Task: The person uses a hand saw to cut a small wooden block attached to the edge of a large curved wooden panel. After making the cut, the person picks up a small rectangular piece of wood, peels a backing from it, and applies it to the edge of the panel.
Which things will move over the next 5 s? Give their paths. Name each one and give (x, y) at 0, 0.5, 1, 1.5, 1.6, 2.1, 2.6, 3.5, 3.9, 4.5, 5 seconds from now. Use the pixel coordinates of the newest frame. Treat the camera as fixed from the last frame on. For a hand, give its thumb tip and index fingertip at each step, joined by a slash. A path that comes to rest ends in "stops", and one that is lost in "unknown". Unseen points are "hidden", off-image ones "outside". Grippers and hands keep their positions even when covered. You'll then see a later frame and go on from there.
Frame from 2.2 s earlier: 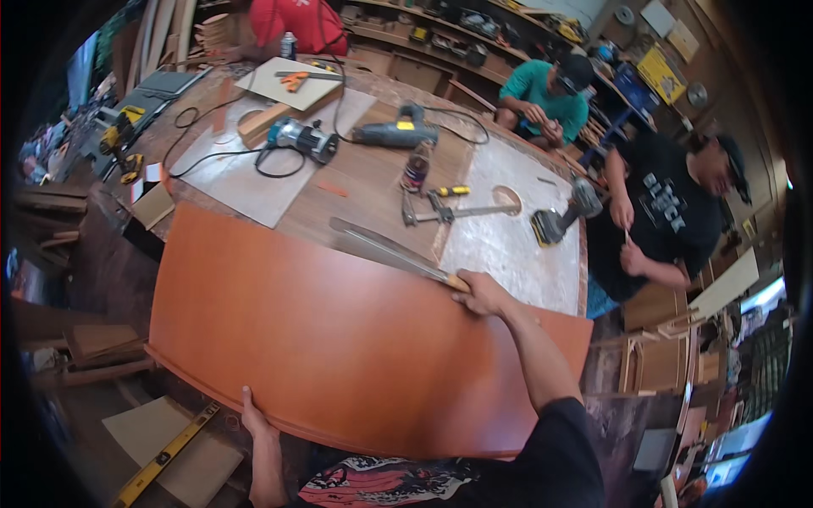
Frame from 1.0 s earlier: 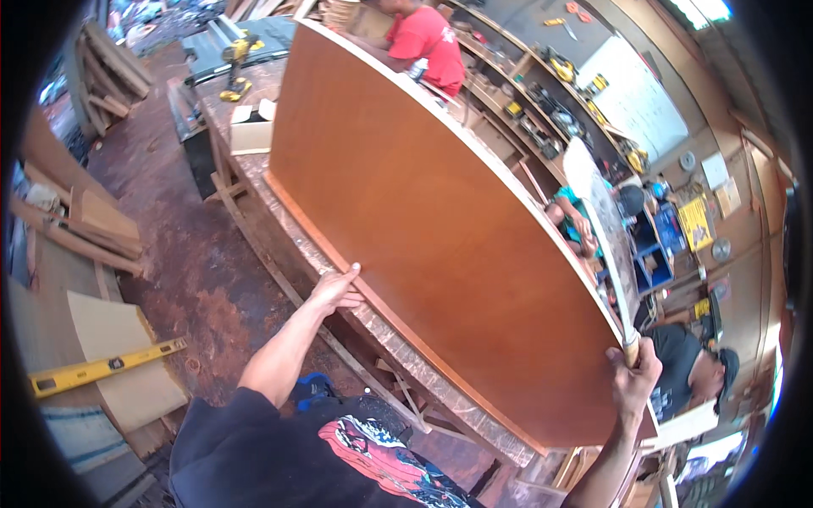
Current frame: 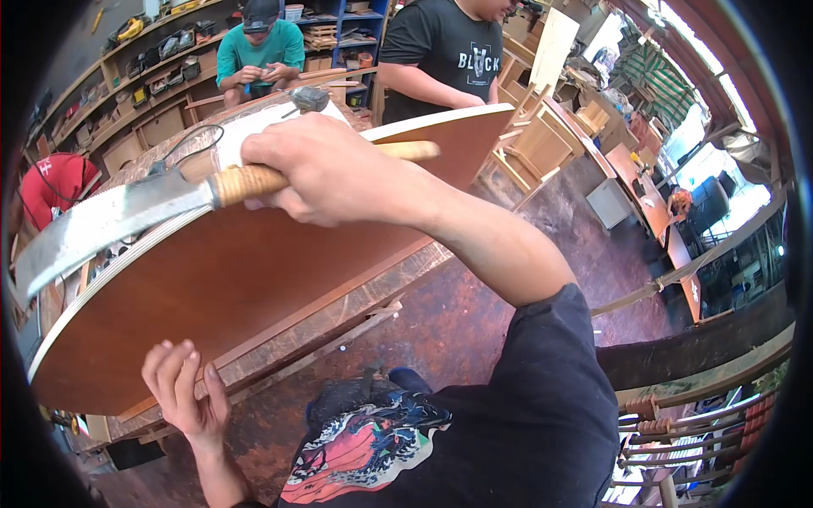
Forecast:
large curved reddish-brown wooden panel: (260, 273) (341, 224) (428, 200) (462, 182) (473, 184) (485, 196) (497, 198) (485, 219) (479, 224) stops
hand saw with wooden handle: (210, 193) (511, 113) (496, 267) (479, 257) (482, 255) (475, 257) (474, 264) (479, 258) stops
left hand: (201, 360)/(191, 346) (293, 177)/(237, 147) (436, 144)/(400, 121) (454, 138)/(432, 119) (468, 139)/(449, 114) (491, 152)/(476, 120) (501, 154)/(504, 117) (505, 156)/(512, 119) (503, 155)/(508, 119) stops
right hand: (258, 198)/(263, 168) (514, 154)/(519, 137) (500, 279)/(495, 265) (488, 270)/(481, 260) (489, 266)/(484, 253) (483, 263)/(472, 255) (482, 272)/(472, 262) (489, 284)/(486, 262) (489, 282)/(489, 258) (493, 280)/(487, 261) (495, 276)/(489, 259)

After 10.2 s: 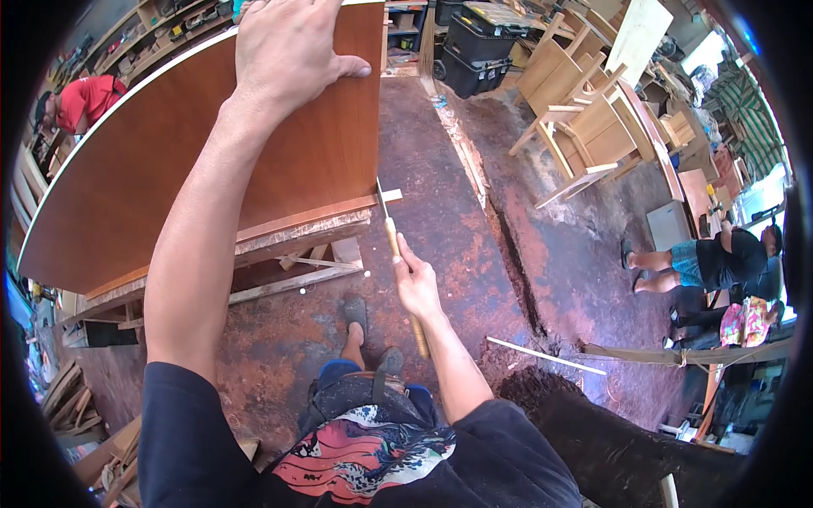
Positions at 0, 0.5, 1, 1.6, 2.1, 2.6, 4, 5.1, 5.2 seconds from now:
hand saw with wooden handle: (389, 222) (396, 252) (392, 236) (391, 242) (393, 231) (383, 221) (384, 232) (416, 280) (423, 280)
left hand: (355, 57)/outside (348, 59)/outside (357, 57)/outside (345, 58)/outside (359, 58)/outside (350, 58)/outside (336, 55)/outside (361, 69)/(339, 5) (360, 67)/(341, 1)
right hand: (399, 257)/(402, 235) (405, 286)/(409, 261) (401, 270)/(405, 245) (401, 271)/(403, 247) (404, 262)/(406, 239) (393, 255)/(397, 234) (395, 275)/(396, 253) (423, 328)/(428, 303) (428, 330)/(435, 304)

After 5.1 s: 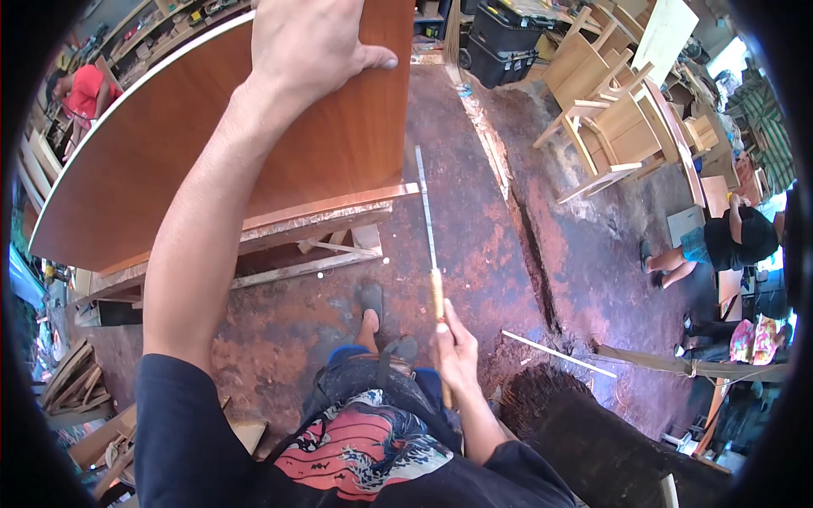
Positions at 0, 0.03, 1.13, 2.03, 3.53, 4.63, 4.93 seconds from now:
large curved reddish-brown wooden panel: (267, 159) (266, 156) (231, 144) (228, 138) (260, 322) (266, 301) (280, 296)
hand saw with wooden handle: (436, 271) (443, 271) (500, 180) (428, 122) (439, 190) (429, 202) (418, 205)
left hand: (385, 51)/outside (384, 49)/outside (174, 116)/(164, 66) (75, 184)/(71, 165) (118, 381)/(122, 368) (173, 377)/(190, 370) (188, 377)/(204, 370)
right hand: (440, 320)/(446, 295) (446, 322)/(454, 296) (460, 219)/(466, 213) (426, 107)/(419, 108) (424, 280)/(421, 255) (434, 258)/(444, 237) (418, 256)/(435, 228)

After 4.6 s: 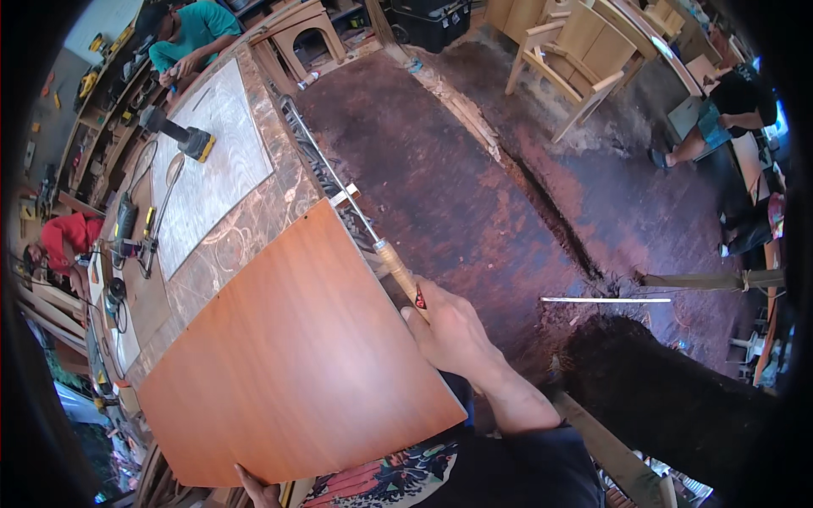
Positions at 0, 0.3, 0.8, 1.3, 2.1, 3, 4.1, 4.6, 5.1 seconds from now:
large curved reddish-brown wooden panel: (292, 362) (303, 353) (299, 359) (299, 358) (300, 355) (298, 352) (231, 374) (192, 384) (135, 393)
hand saw with wooden handle: (381, 246) (373, 251) (363, 253) (357, 253) (356, 243) (394, 199) (590, 170) (520, 297) (429, 369)
left hand: (234, 461)/(247, 448) (246, 456)/(260, 444) (249, 455)/(263, 443) unknown
right hand: (409, 309)/(413, 279) (392, 310)/(403, 268) (393, 307)/(399, 266) (381, 313)/(389, 274) (382, 303)/(390, 261) (390, 256)/(399, 243) (440, 306)/(414, 260) (416, 319)/(427, 317) (335, 344)/(344, 330)

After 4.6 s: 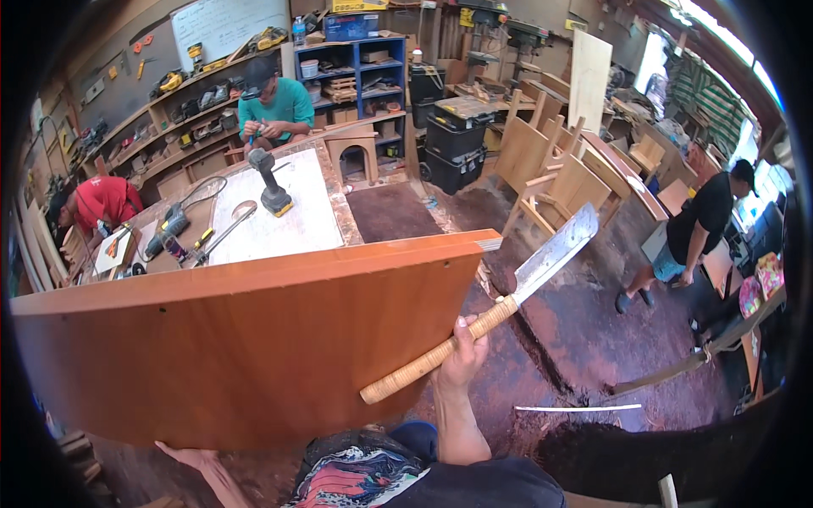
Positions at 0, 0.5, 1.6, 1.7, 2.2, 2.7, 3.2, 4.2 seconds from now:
large curved reddish-brown wooden panel: (248, 356) (178, 341) (240, 202) (275, 215) (340, 287) (288, 319) (281, 316) (248, 337)
hand saw with wooden handle: (511, 302) (466, 338) (372, 344) (380, 359) (395, 396) (358, 418) (337, 412) (322, 388)
left hand: (157, 438)/(165, 415) (98, 400)/(105, 381) (72, 202)/(82, 205) (122, 164)/(130, 162) (274, 218)/(258, 219) (267, 258)/(257, 258) (270, 262)/(265, 264) (156, 428)/(152, 419)
right hand: (458, 316)/(463, 317) (408, 327)/(413, 323) (326, 360)/(330, 365) (334, 373)/(338, 378) (357, 403)/(357, 408) (321, 418)/(325, 413) (300, 410)/(309, 411) (300, 388)/(300, 388)

